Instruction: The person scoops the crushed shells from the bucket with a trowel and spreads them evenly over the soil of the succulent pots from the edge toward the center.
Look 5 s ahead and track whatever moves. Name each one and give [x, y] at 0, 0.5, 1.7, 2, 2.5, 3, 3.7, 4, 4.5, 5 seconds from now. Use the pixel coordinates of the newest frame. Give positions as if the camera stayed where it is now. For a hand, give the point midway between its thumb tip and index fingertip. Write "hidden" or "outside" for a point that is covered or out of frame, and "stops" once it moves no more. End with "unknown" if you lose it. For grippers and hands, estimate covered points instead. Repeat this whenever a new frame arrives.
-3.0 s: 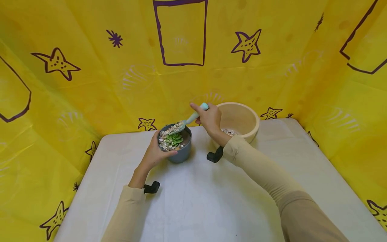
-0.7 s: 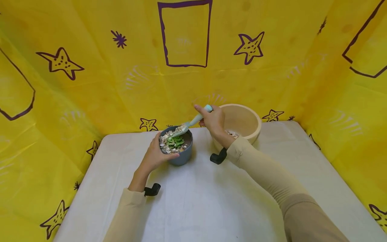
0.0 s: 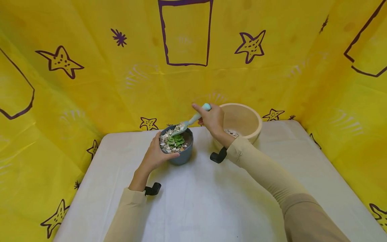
light blue trowel: [192, 120] [192, 121] [192, 122] [193, 121] [194, 121] [193, 120] [197, 118] [200, 117] [211, 112] [229, 106]
right hand: [194, 108] [194, 109] [194, 113] [194, 112] [196, 111] [194, 113] [199, 110] [202, 108] [220, 98] [239, 94]

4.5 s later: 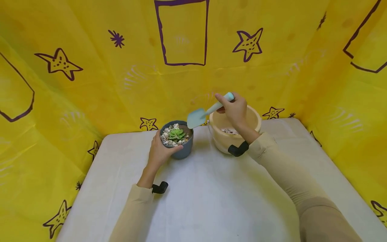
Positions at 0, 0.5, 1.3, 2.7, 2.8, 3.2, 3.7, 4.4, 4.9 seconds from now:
light blue trowel: [209, 111] [227, 105] [241, 105] [249, 105] [249, 105] [249, 105] [247, 108] [244, 112] [242, 115]
left hand: [168, 137] [166, 135] [170, 127] [200, 124] [202, 124] [208, 123] [214, 126] stops
right hand: [218, 97] [237, 92] [254, 91] [259, 90] [259, 90] [258, 91] [256, 95] [248, 101] [242, 107]

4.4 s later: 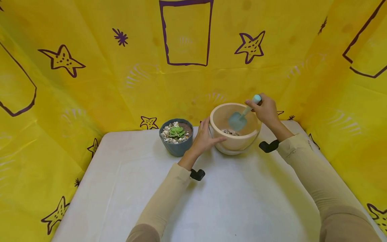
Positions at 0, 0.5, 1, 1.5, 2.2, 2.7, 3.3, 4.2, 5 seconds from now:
light blue trowel: [245, 112] [242, 116] [240, 118] [239, 121] [241, 124] [237, 125] [236, 121] [239, 117] [238, 117]
right hand: [249, 102] [242, 108] [238, 113] [235, 116] [238, 115] [235, 114] [238, 109] [247, 103] [247, 102]

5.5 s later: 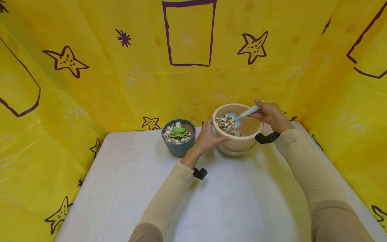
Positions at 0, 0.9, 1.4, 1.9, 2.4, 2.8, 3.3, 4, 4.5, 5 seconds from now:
light blue trowel: [243, 115] [250, 113] [251, 113] [252, 113] [253, 113] [253, 112] [251, 112] [249, 109] [241, 108] [231, 107]
left hand: [219, 126] [218, 126] [218, 126] [217, 126] [217, 126] [216, 126] [212, 126] [206, 126] [197, 125] [189, 125]
right hand: [254, 102] [264, 99] [266, 100] [268, 99] [268, 99] [268, 99] [267, 97] [263, 95] [256, 94] [246, 93]

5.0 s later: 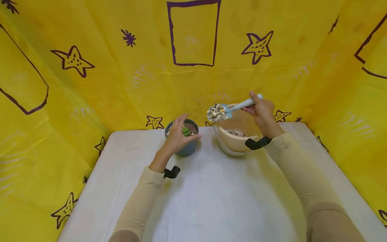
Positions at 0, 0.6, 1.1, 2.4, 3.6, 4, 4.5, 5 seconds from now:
light blue trowel: [235, 108] [226, 108] [219, 109] [211, 115] [211, 116] [210, 116] [210, 116] [206, 116]
left hand: [192, 125] [183, 124] [175, 127] [173, 132] [174, 134] [174, 135] unknown
right hand: [249, 93] [241, 94] [232, 95] [222, 100] [220, 102] [219, 103] [217, 102] [212, 104]

